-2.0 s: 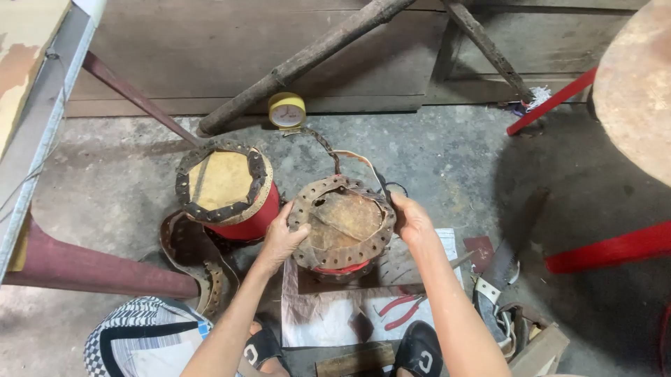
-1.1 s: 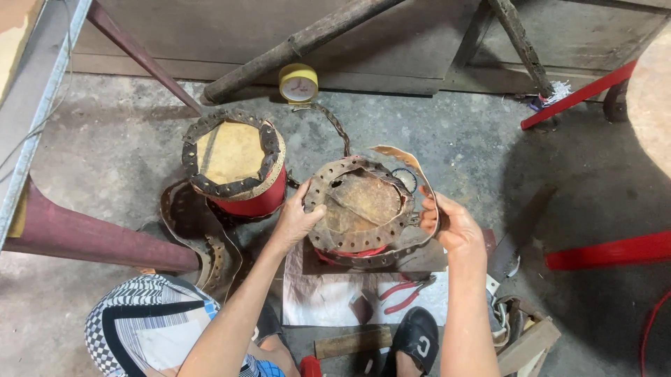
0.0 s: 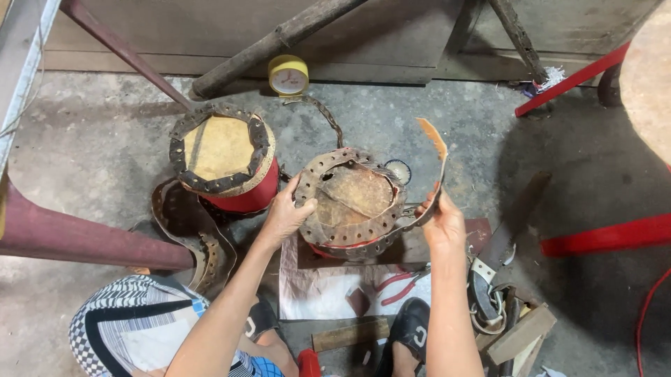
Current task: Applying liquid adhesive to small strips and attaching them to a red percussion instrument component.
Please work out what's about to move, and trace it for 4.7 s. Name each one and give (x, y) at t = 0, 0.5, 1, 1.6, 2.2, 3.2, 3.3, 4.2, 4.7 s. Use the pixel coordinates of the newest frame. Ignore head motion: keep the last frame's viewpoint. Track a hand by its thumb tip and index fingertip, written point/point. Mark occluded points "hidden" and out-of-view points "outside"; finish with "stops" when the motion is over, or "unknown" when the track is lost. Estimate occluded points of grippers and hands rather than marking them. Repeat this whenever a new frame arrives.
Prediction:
red drum with worn brown head: (349, 205) (351, 203) (353, 201) (351, 205) (349, 204) (346, 206) (346, 206) (355, 209) (311, 219)
perforated brown leather strip: (434, 202) (405, 184) (397, 174) (391, 169) (387, 170) (398, 190) (398, 192) (384, 248) (359, 222)
left hand: (315, 203)/(305, 173) (318, 207)/(308, 175) (317, 205)/(307, 174) (319, 208)/(308, 173) (317, 209)/(306, 173) (320, 196)/(311, 161) (320, 195)/(312, 164) (329, 197)/(321, 166) (354, 212)/(342, 175)
right hand: (439, 190)/(435, 184) (407, 167)/(403, 160) (382, 164)/(383, 149) (370, 152)/(368, 154) (344, 151)/(339, 152) (334, 157)/(333, 158) (333, 154)/(334, 158) (396, 213)/(411, 208) (387, 213)/(368, 207)

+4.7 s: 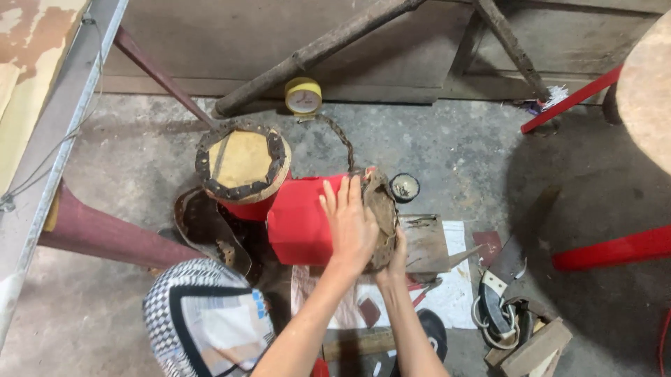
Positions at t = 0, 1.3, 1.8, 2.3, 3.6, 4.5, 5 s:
red drum with worn brown head: (327, 221) (359, 231) stops
perforated brown leather strip: (372, 225) (405, 243) stops
left hand: (367, 213)/(357, 179) (388, 212)/(411, 205) (409, 229)/(414, 199) (396, 211)/(410, 201) (411, 215)/(413, 210) (402, 211)/(407, 209) (402, 208)/(405, 207)
right hand: (399, 217)/(381, 213) (404, 235)/(413, 220) (405, 234)/(421, 217) (404, 232)/(427, 211) (403, 231)/(423, 216) (404, 235)/(421, 220) (404, 235)/(419, 221)

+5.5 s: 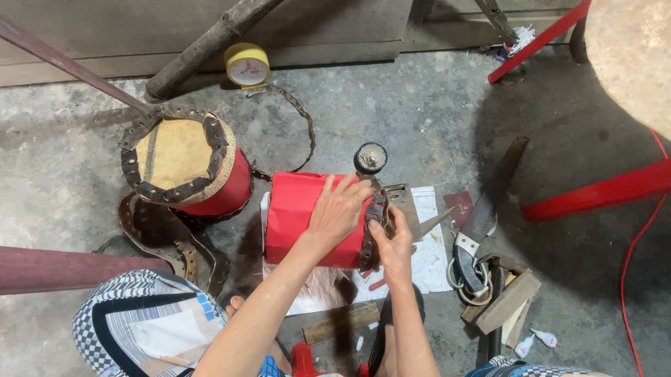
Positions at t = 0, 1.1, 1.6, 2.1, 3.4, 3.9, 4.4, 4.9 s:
red drum with worn brown head: (320, 221) (248, 250) (281, 222) (303, 204) (331, 220) stops
white 502 glue box: hidden outside outside outside (405, 169) (421, 166) (426, 172) (403, 183)
left hand: (359, 203)/(370, 195) (343, 233)/(341, 206) unknown
right hand: (369, 220)/(384, 203) outside outside outside (427, 165)/(429, 153) (442, 165)/(443, 149) (446, 170)/(447, 157) (414, 187)/(423, 170)

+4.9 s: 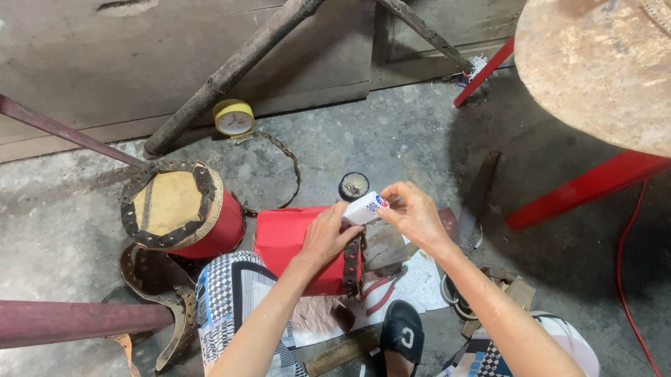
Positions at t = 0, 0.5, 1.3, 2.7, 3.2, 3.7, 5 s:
white 502 glue box: (365, 208) (364, 215) (361, 215) (362, 221) (371, 222) (365, 218) (365, 219)
left hand: (363, 231)/(350, 213) (362, 233)/(347, 217) (362, 235)/(347, 218) (346, 226)/(354, 206) (359, 225)/(365, 203) (354, 207)/(354, 189) (357, 210)/(359, 200)
right hand: (375, 211)/(382, 195) (377, 221)/(388, 212) (385, 219)/(377, 211) (388, 229)/(390, 221) (381, 236)/(382, 231) (378, 233)/(378, 225) (374, 228)/(375, 226)

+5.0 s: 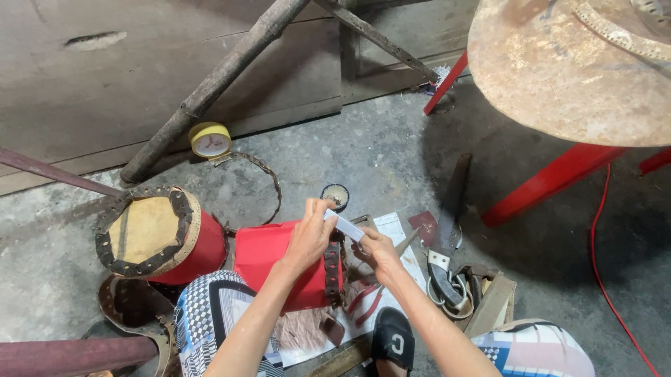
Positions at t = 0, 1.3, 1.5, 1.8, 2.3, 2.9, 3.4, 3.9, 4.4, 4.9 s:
white 502 glue box: (344, 225) (330, 208) (329, 209) (333, 211) (418, 167) (542, 334) hidden hidden hidden hidden
small white glue bottle: hidden (354, 208) (382, 216) (361, 226) (435, 224) hidden hidden hidden (355, 271) (353, 270)
left hand: (334, 216)/(335, 207) (306, 200)/(317, 202) (307, 200)/(317, 204) (309, 198)/(317, 201) (338, 234)/(337, 208) (328, 222)/(329, 217) (331, 217)/(328, 220) stops
right hand: (355, 234)/(356, 232) (368, 204)/(371, 207) (403, 191)/(400, 191) (339, 230)/(348, 204) (429, 184)/(439, 182) (552, 350)/(557, 354) unknown

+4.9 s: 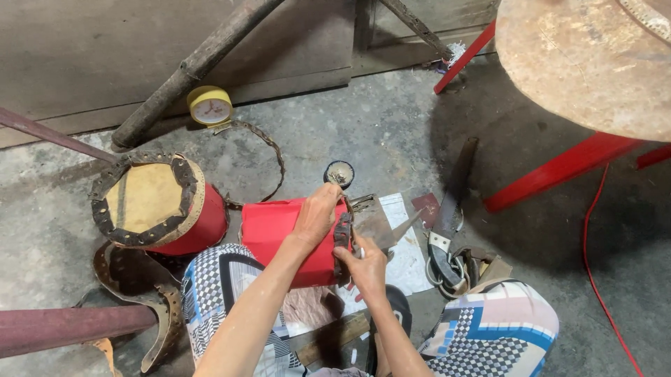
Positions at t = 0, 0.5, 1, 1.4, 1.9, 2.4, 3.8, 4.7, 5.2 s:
small white glue bottle: (361, 251) (361, 250) (373, 249) (382, 235) (374, 219) (347, 214) stops
left hand: (340, 197)/(338, 199) (335, 214)/(335, 217) (350, 234)/(340, 207) (348, 234)/(341, 201) (349, 236)/(343, 207) (350, 225)/(341, 219) (349, 218)/(345, 215) (349, 217)/(347, 209) (349, 218)/(348, 208)
right hand: (331, 252)/(346, 231) (331, 250)/(347, 229) (348, 246)/(362, 225) (388, 199)/(369, 191) (398, 193)/(373, 191) (361, 186)/(347, 187) (347, 208)/(359, 209) (345, 210)/(357, 207) (354, 205)/(371, 215)

